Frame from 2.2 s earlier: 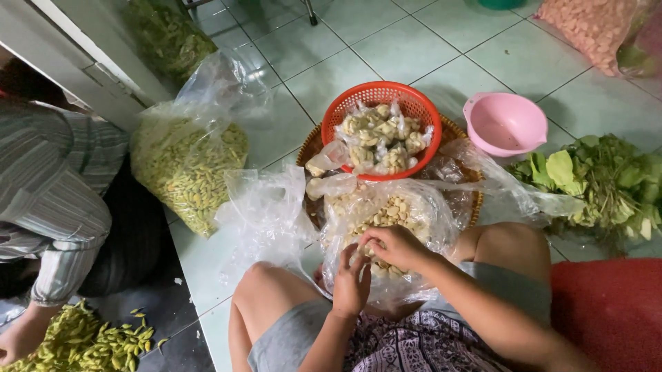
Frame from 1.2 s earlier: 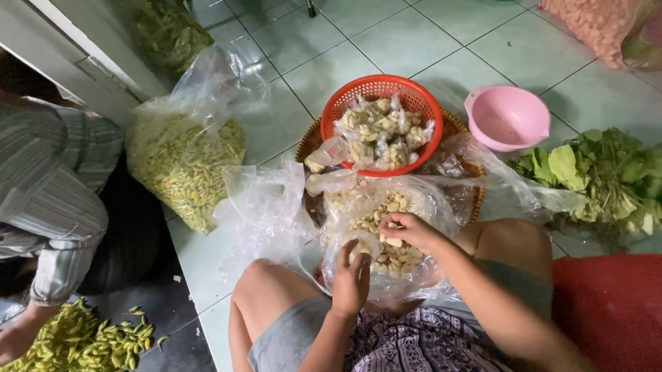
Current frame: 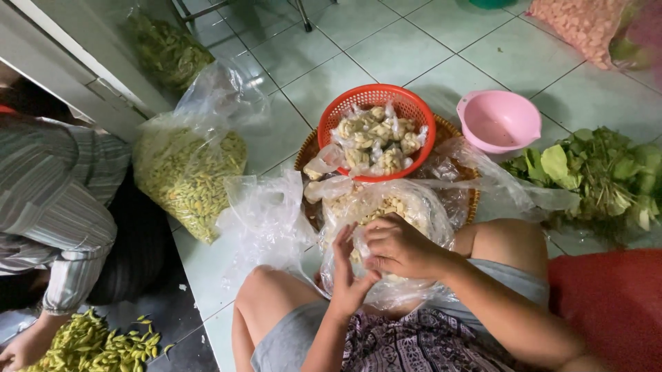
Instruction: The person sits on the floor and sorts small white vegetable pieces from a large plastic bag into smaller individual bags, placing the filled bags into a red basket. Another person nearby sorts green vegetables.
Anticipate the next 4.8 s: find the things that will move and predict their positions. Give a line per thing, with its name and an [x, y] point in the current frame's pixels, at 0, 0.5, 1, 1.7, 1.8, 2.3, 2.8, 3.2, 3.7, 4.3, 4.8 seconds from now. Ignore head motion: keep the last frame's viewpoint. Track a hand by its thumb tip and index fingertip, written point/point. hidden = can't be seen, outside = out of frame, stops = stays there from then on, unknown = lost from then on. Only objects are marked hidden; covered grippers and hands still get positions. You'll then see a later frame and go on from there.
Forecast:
small clear plastic bag of garlic: [361, 251] [388, 336] [383, 330] [361, 263] [358, 260] [398, 271] [405, 280] [390, 280] [384, 273] [384, 275] [404, 235]
left hand: [378, 274]/[356, 231] [403, 322]/[404, 335] [401, 317]/[393, 322] [366, 272]/[373, 283] [373, 273]/[377, 291] [394, 301]/[399, 271] [402, 287]/[404, 289] [389, 278]/[396, 275] [385, 267]/[381, 260] [388, 275]/[385, 281] [315, 270]/[317, 258]
right hand: [365, 270]/[370, 263] [440, 223]/[432, 205] [409, 325]/[393, 287] [398, 310]/[406, 311] [409, 301]/[417, 305] [420, 265]/[419, 265] [408, 267]/[394, 267] [392, 284]/[390, 268] [398, 272]/[379, 261] [395, 271]/[390, 251] [396, 215]/[397, 219]

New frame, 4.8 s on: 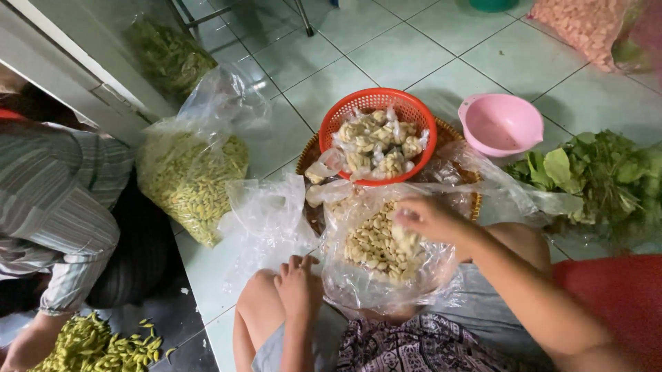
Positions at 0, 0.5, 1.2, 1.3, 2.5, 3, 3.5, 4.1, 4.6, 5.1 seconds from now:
small clear plastic bag of garlic: [405, 238] [400, 138] [398, 129] stops
small clear plastic bag: hidden [283, 251] [375, 278] [388, 270] [382, 266] [381, 266] [378, 271] [372, 267] [369, 273] [375, 268]
left hand: [317, 272]/[318, 261] [307, 283]/[311, 283] [357, 278]/[350, 282] [355, 276]/[344, 273] [377, 280]/[376, 277] [384, 281]/[380, 274] [377, 281]/[374, 273] [371, 272]/[366, 275] [365, 276]/[369, 271] [384, 314]/[372, 276]
right hand: [397, 218]/[399, 222] [392, 166]/[391, 150] [401, 241]/[397, 240] [403, 241]/[412, 242] [383, 273]/[389, 268] [390, 271]/[402, 270] [385, 265]/[391, 265] [382, 273]/[388, 269] [379, 274]/[370, 270] [409, 240]/[412, 235]

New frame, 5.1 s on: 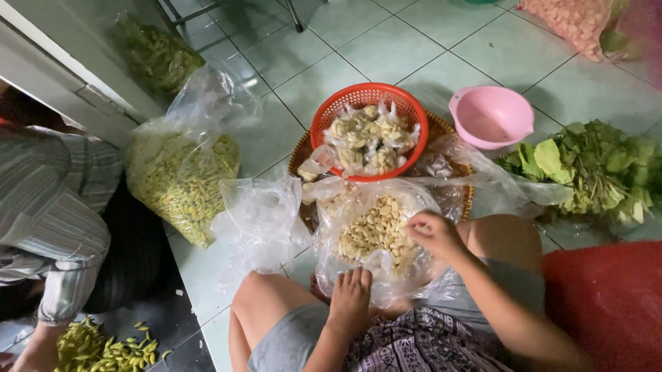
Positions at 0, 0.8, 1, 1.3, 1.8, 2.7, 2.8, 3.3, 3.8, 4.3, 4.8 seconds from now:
small clear plastic bag: [370, 265] [367, 251] [365, 259] [348, 250] [337, 274] [352, 278] [351, 277] [351, 273] [336, 274] [371, 255] [350, 242]
long crumpled empty plastic bag: [500, 183] [500, 183] [500, 183] [500, 183] [476, 170] [465, 189] [476, 168] [385, 124] [259, 201] [272, 202] [272, 202]
left hand: [380, 310]/[368, 273] [356, 276]/[358, 268] [377, 307]/[361, 274] [355, 271]/[347, 271] [338, 300]/[336, 287] [353, 302]/[349, 294] [349, 302]/[347, 295] [353, 292]/[351, 283] [343, 298]/[340, 288] [369, 271]/[377, 262] [355, 268]/[361, 256]
right hand: [403, 237]/[406, 231] [417, 217]/[434, 184] [413, 232]/[438, 194] [417, 310]/[405, 290] [475, 180]/[503, 148] [486, 210]/[493, 210] [493, 192]/[506, 194] [369, 143]/[369, 128] [264, 208]/[287, 189] [372, 240]/[364, 240] [398, 241]/[369, 224]

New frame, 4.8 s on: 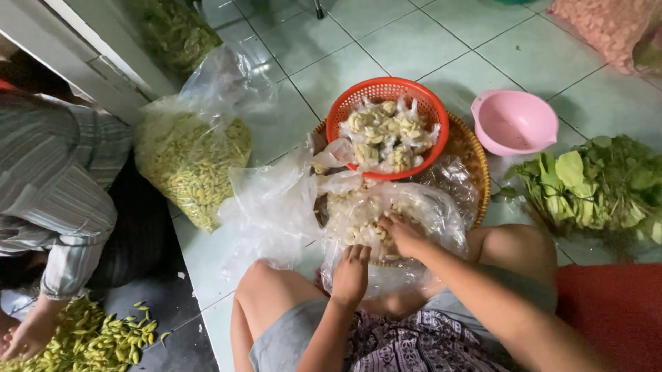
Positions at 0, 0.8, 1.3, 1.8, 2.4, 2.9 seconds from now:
small clear plastic bag: [358, 240] [368, 247] [368, 249] [369, 245] [364, 239] [364, 238]
left hand: [361, 266]/[368, 255] [379, 259]/[377, 257] [375, 262]/[377, 259] [375, 260]/[376, 262] [367, 255]/[368, 252] [366, 253]/[368, 250]
right hand: [408, 243]/[379, 224] [376, 241]/[371, 233] [377, 244]/[367, 235] [381, 245]/[380, 231] [382, 266]/[385, 241] [387, 253]/[382, 242]

